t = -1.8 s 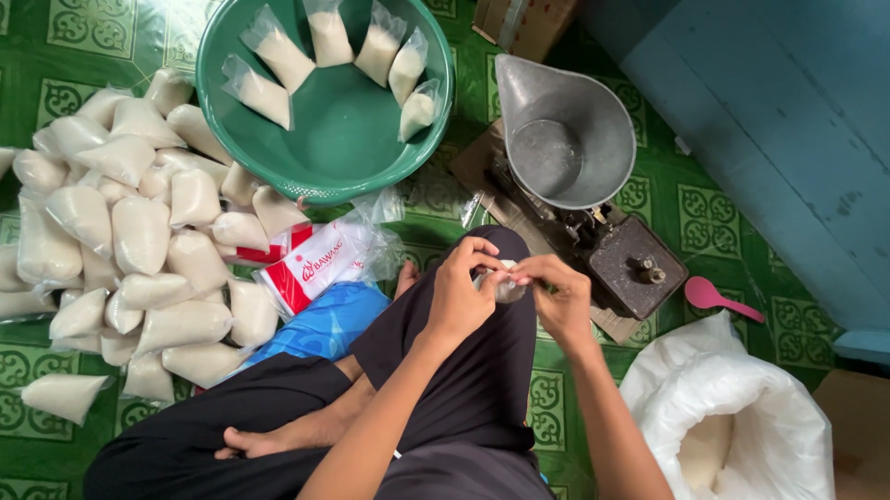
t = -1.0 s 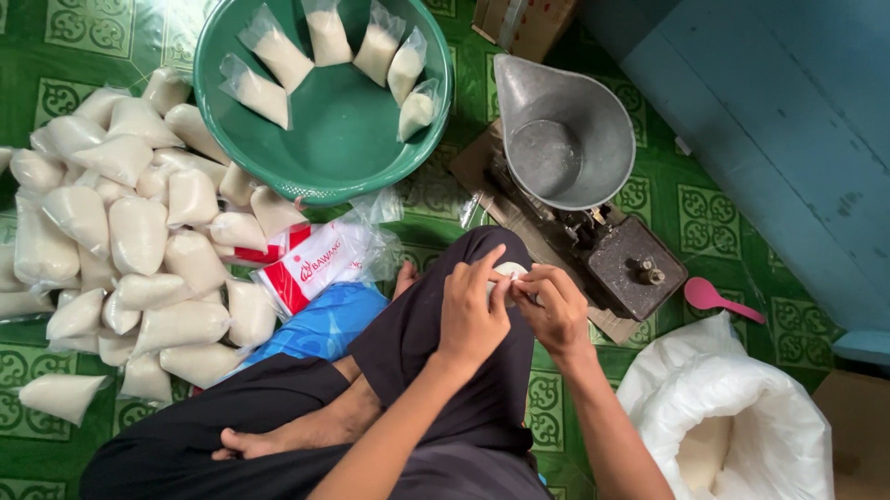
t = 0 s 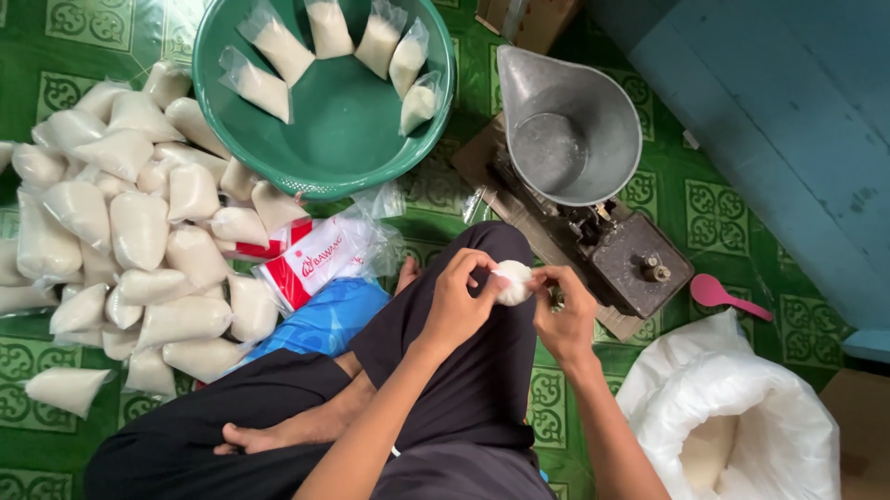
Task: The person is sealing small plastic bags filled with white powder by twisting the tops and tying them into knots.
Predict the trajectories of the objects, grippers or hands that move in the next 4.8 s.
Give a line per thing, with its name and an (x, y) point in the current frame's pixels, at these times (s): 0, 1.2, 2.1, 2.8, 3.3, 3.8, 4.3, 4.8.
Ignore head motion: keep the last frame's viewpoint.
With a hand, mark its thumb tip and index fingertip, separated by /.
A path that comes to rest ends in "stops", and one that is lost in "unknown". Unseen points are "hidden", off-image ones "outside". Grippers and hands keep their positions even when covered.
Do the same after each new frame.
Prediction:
left hand: (510, 277)/(494, 275) (516, 280)/(508, 300) (522, 279)/(507, 290) (519, 275)/(502, 284) (519, 280)/(504, 288) (520, 281)/(508, 263) (516, 279)/(506, 244) (509, 279)/(507, 250)
right hand: (531, 277)/(533, 279) (536, 274)/(535, 281) (527, 282)/(529, 279) (523, 288)/(527, 284) (515, 268)/(530, 257) (514, 271)/(512, 279) (522, 272)/(521, 259) (537, 273)/(519, 285)

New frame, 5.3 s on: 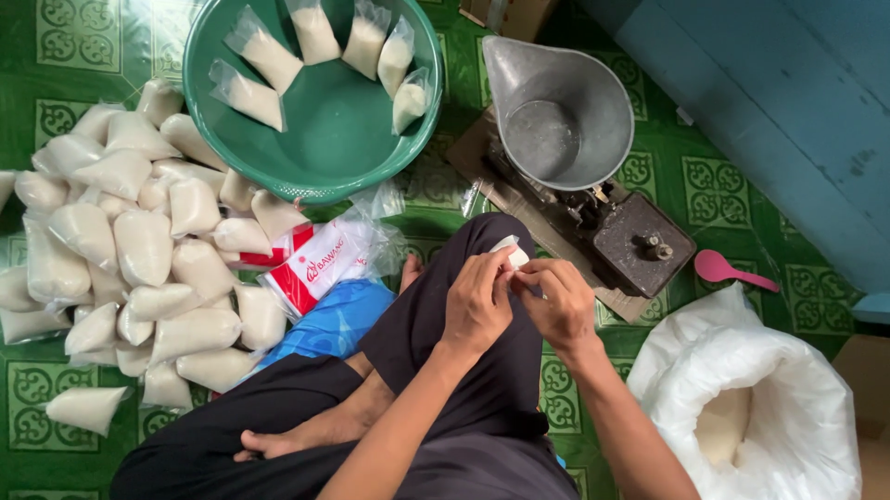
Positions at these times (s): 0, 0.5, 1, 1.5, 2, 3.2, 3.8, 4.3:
small plastic bag of white powder: (509, 258) (506, 261) (497, 268) (485, 264) (484, 268) outside outside outside
left hand: (509, 265)/(518, 245) (511, 266)/(507, 268) (488, 254)/(490, 257) (509, 262)/(496, 252) (507, 252)/(488, 259) outside outside (132, 491)/outside
right hand: (519, 268)/(524, 279) (514, 268)/(518, 271) (509, 269)/(516, 276) (510, 270)/(514, 271) (515, 268)/(508, 276) (357, 416)/(347, 427) (407, 420)/(392, 395) (402, 439)/(378, 407)

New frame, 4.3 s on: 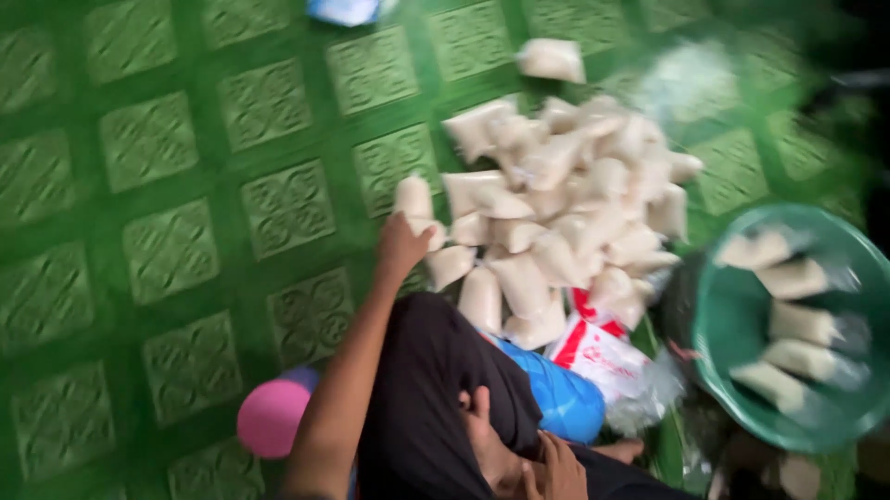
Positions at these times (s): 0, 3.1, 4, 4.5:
small plastic bag of white powder: (428, 233) (455, 257) stops
small plastic bag of white powder: (754, 251) (870, 424) outside outside
right hand: (522, 468)/(542, 433) outside outside outside

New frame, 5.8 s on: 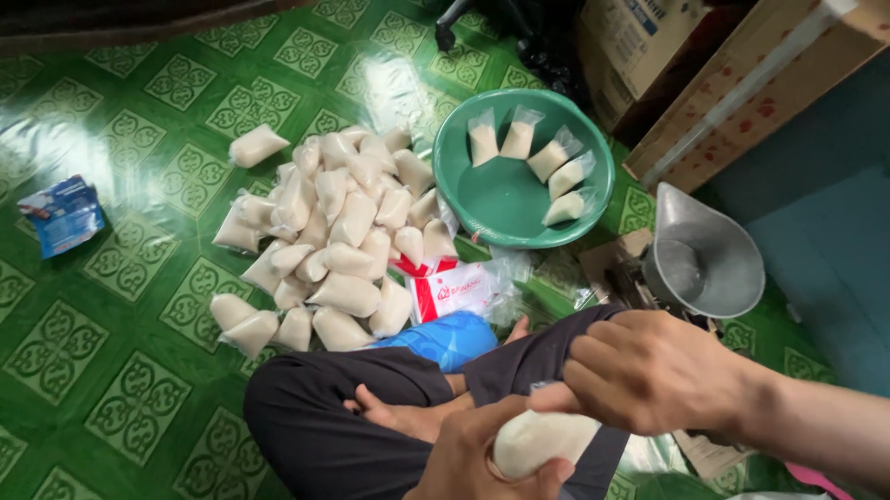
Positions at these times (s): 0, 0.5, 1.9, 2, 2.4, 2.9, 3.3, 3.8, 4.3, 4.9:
small plastic bag of white powder: (540, 439) (501, 349) (462, 383) (463, 382) (463, 390) (493, 426) (513, 416) (588, 362) (629, 341) (632, 357)
left hand: (561, 469)/(551, 426) (526, 369)/(510, 342) (487, 416)/(479, 384) (488, 409)/(482, 380) (495, 408)/(487, 383) (515, 448)/(515, 405) (533, 443)/(528, 410) (606, 386)/(600, 349) (622, 336)/(620, 332) (591, 366)/(600, 346)
right hand: (537, 392)/(601, 388) (592, 341)/(552, 295) (535, 377)/(519, 361) (538, 375)/(522, 365) (460, 383)/(478, 346) (488, 385)/(529, 385) (519, 388)/(557, 375) (623, 351)/(621, 348) (669, 342)/(660, 344) (664, 345)/(658, 347)

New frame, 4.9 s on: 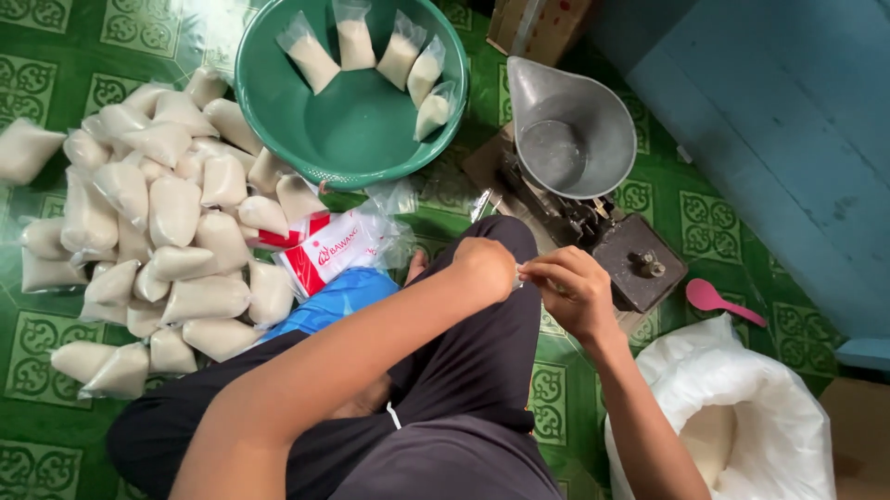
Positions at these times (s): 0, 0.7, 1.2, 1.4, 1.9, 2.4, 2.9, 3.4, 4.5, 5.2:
small plastic bag of white powder: (517, 278) (519, 276) (514, 287) (512, 291) (506, 303) (510, 319) (508, 284) (505, 297) (495, 297) hidden
left hand: (493, 295)/(495, 270) (477, 283)/(484, 285) (482, 279)/(482, 282) (481, 279)/(481, 287) (478, 290)/(472, 299) (480, 304)/(474, 315) (486, 284)/(476, 298) (497, 305)/(488, 323) (500, 303)/(509, 322) (524, 251)/(515, 254)
right hand: (531, 264)/(524, 272) (516, 290)/(513, 237) (516, 274)/(523, 275) (522, 276)/(526, 276) (521, 300)/(526, 288) (532, 312)/(524, 304) (533, 289)/(540, 290) (513, 290)/(532, 315) (512, 298)/(514, 319) (507, 274)/(506, 280)

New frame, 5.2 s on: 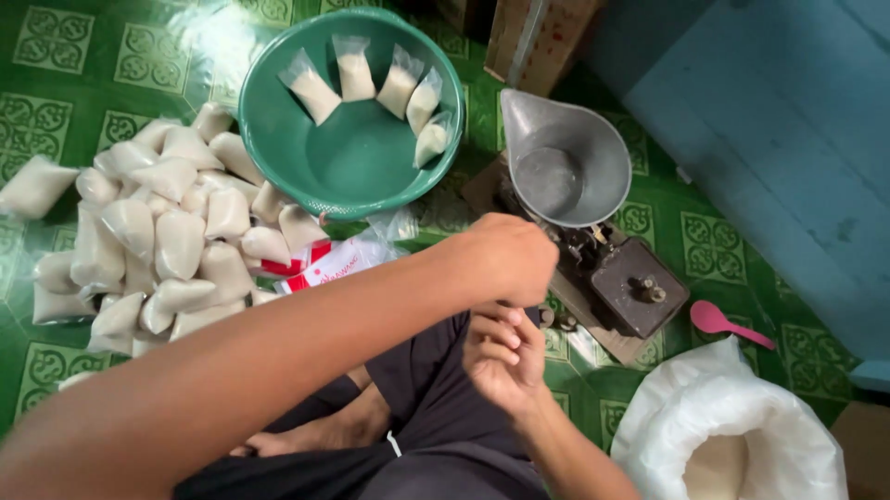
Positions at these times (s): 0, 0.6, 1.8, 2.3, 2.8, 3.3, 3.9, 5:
small plastic bag of white powder: hidden hidden (504, 357) (512, 279) (645, 368) (441, 315) (232, 465) outside
left hand: (533, 281)/(524, 283) (692, 407)/(671, 413) (513, 339)/(496, 359) (503, 289)/(486, 320) (555, 379)/(540, 375) (417, 329)/(404, 337) (206, 485)/(220, 486) outside
right hand: (516, 303)/(515, 309) (632, 353)/(632, 335) (548, 326)/(575, 329) (524, 296)/(534, 322) (521, 302)/(524, 306) (464, 306)/(466, 305) (247, 427)/(267, 432) outside

